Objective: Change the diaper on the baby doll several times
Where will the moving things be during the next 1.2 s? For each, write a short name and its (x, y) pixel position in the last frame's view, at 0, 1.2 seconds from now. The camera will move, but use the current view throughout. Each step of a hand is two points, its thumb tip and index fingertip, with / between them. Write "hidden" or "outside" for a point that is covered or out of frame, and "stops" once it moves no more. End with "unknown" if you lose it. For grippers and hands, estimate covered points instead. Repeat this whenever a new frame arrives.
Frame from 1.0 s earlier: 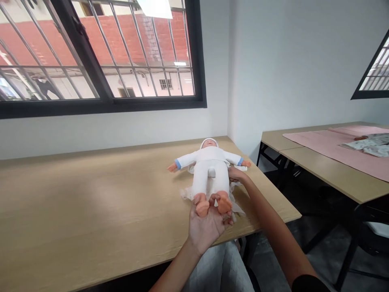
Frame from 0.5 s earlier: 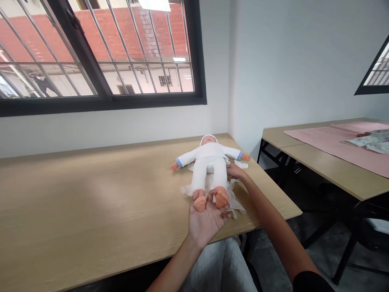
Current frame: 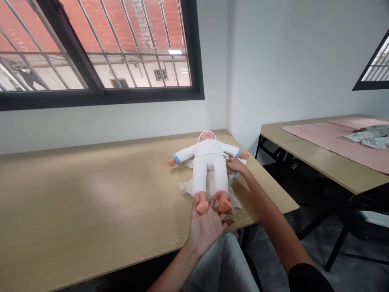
left hand: (202, 193)/(220, 194) (201, 153)/(202, 156)
right hand: (226, 160)/(228, 163) (224, 153)/(222, 154)

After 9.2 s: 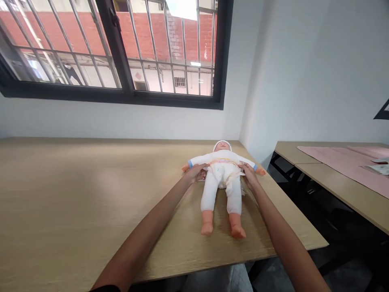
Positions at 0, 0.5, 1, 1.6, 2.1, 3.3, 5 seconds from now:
left hand: (212, 166)/(208, 169) (209, 166)/(209, 168) (219, 161)/(219, 158) (238, 175)/(241, 170) (246, 177)/(241, 171) (247, 169)/(248, 167) (250, 183)/(246, 177)

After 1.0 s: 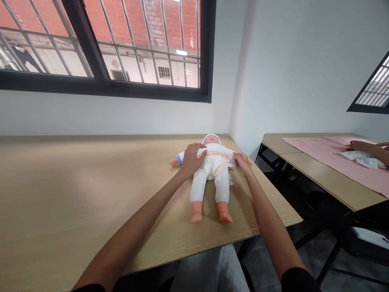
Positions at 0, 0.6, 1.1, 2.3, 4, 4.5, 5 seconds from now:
left hand: (206, 153)/(206, 151) (225, 166)/(228, 161) (233, 167)/(228, 162) (234, 159)/(235, 158) (236, 173)/(233, 168) unknown
right hand: (232, 153)/(233, 156) (231, 177)/(232, 178) (235, 160)/(237, 157) (237, 155)/(236, 154) (234, 150)/(242, 136) (216, 153)/(212, 136) (217, 147)/(217, 142)

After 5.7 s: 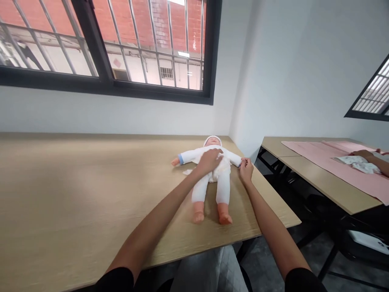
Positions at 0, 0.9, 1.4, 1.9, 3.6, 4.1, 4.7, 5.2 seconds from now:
right hand: (244, 159)/(241, 160) (238, 160)/(236, 161) (236, 161)/(235, 163) (236, 161)/(235, 163) (223, 164)/(224, 162) (222, 168)/(224, 160) stops

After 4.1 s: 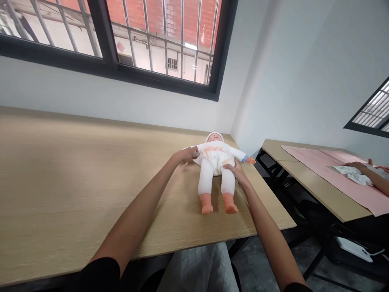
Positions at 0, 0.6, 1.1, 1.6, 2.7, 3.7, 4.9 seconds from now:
right hand: (224, 166)/(226, 159) (224, 166)/(225, 159) (223, 166)/(223, 159) (223, 168)/(223, 159) (233, 159)/(231, 158) (242, 155)/(236, 157) (236, 160)/(239, 162)

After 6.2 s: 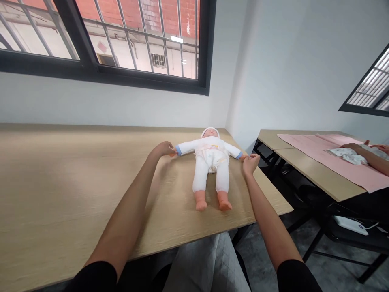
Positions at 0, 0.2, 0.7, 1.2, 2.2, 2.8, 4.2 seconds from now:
left hand: (177, 152)/(174, 149) (173, 157)/(172, 153) (173, 157)/(171, 154) (174, 150)/(173, 155) (174, 154)/(172, 153) (173, 156)/(171, 153) (194, 152)/(195, 156)
right hand: (247, 157)/(249, 156) (246, 158)/(248, 154) (246, 158)/(246, 156) (246, 158)/(247, 157) (245, 158)/(246, 157) (247, 159)/(247, 159) (230, 154)/(229, 158)

